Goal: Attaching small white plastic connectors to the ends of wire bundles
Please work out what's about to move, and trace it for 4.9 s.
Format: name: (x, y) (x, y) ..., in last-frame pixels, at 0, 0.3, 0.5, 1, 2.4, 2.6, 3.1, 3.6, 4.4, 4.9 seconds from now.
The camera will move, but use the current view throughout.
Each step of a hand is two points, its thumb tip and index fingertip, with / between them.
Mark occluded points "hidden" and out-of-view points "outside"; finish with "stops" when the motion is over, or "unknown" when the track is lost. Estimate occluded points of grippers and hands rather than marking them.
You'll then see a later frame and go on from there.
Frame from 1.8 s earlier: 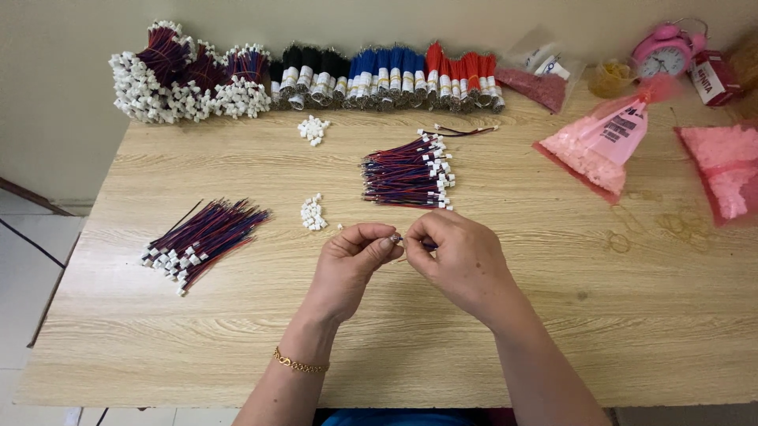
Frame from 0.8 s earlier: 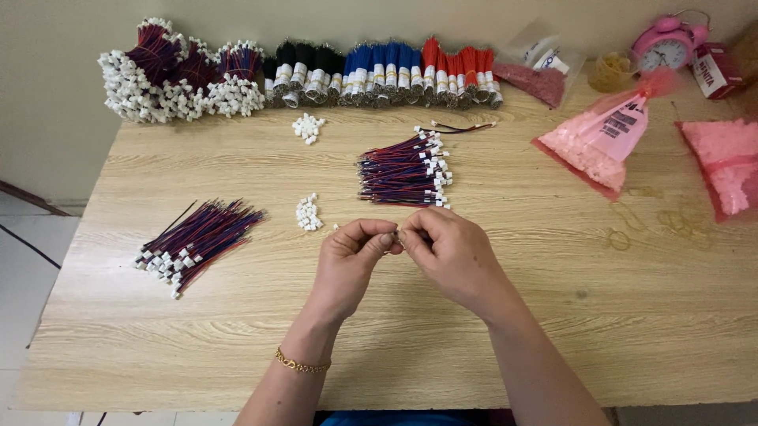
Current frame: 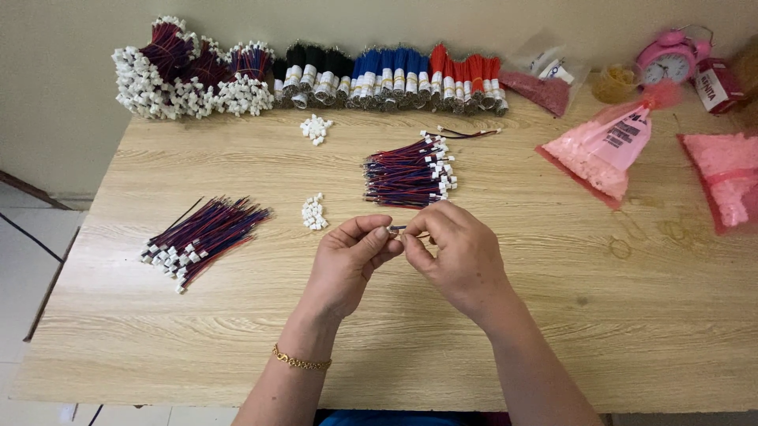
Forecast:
red, blue and black wire bundle with white plug: (422, 235) (425, 236) (425, 235) (421, 238) (408, 259) stops
red, blue and black wire bundle with white plug: hidden hidden hidden hidden (407, 205) (407, 207) (414, 214) (397, 237) (414, 222) (413, 231)
left hand: (385, 229)/(388, 219) (387, 231)/(391, 221) (388, 231)/(392, 221) (389, 234)/(393, 225) (370, 263)/(374, 258) (372, 261)/(373, 252) (386, 232)/(389, 213) (417, 233)/(426, 227) (386, 232)/(389, 236) (388, 228)/(397, 236)
right hand: (406, 234)/(411, 238) (412, 234)/(417, 241) (413, 231)/(417, 238) (403, 237)/(407, 238) (442, 219)/(446, 208) (440, 217)/(441, 208) (453, 212)/(458, 192) (456, 213)/(447, 202) (440, 212)/(444, 199) (418, 232)/(416, 235)

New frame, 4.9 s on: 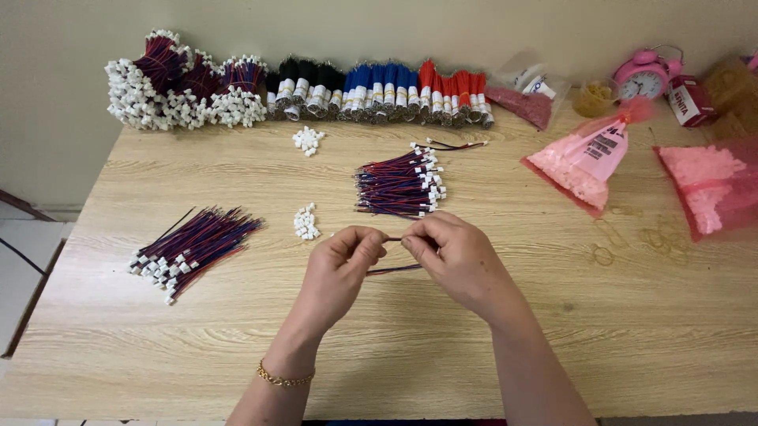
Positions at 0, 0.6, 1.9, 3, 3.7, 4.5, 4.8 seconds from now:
small white plastic connector: hidden hidden hidden hidden (360, 242) (367, 238) (376, 241)
left hand: (379, 236)/(388, 244) (380, 234)/(386, 238) (313, 207)/(306, 206) (311, 243)/(316, 236) (359, 246)/(363, 237) (362, 238)/(369, 232) (376, 242)/(379, 240)
right hand: (408, 239)/(407, 243) (409, 234)/(405, 235) (401, 234)/(402, 240) (400, 244)/(399, 251) (395, 247)/(396, 254) (395, 243)/(395, 248) (390, 249)/(392, 253)

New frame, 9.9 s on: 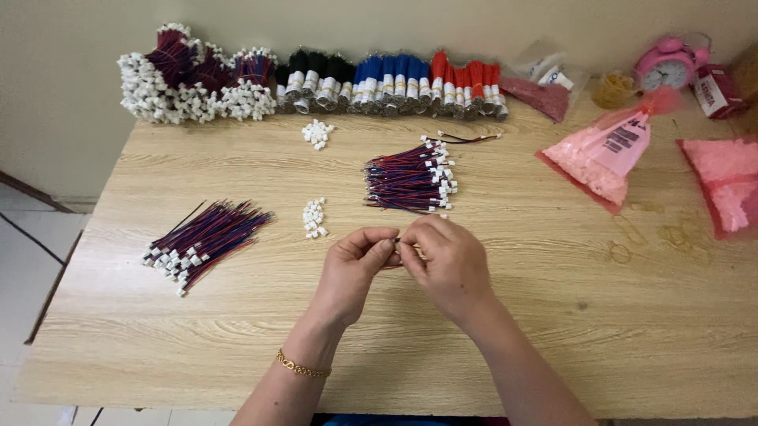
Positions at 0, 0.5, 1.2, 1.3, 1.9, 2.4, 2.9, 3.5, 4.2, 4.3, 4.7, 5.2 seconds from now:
red, blue and black wire bundle with white plug: (417, 247) (411, 250) (407, 259) stops
red, blue and black wire bundle with white plug: (409, 211) (409, 209) (423, 223) (421, 227) (418, 230) (416, 237) (426, 237) (433, 229) (427, 236) (426, 239) stops
small white plastic connector: (394, 240) hidden hidden hidden hidden hidden (370, 262) (370, 262) (370, 262) hidden hidden hidden
small white plastic connector: hidden hidden hidden hidden hidden hidden hidden hidden (379, 217) (385, 226) (389, 233) (390, 236)
left hand: (389, 242)/(395, 233) (376, 257)/(383, 251) (432, 230)/(434, 215) (432, 233)/(435, 224) (390, 239)/(396, 239) (397, 240)/(400, 237) (401, 239)/(401, 237) (325, 200)/(317, 197) (371, 215)/(382, 209) (379, 224)/(388, 218) (378, 230)/(390, 227) (379, 231)/(394, 229)
right hand: (401, 241)/(408, 249) (442, 228)/(446, 217) (442, 228)/(437, 219) (442, 230)/(434, 222) (442, 221)/(442, 215) (416, 239)/(415, 244) (412, 237)/(403, 233) (414, 229)/(413, 233) (410, 236)/(408, 240) (409, 237)/(408, 242) (407, 241)/(409, 247) (406, 239)/(412, 247)

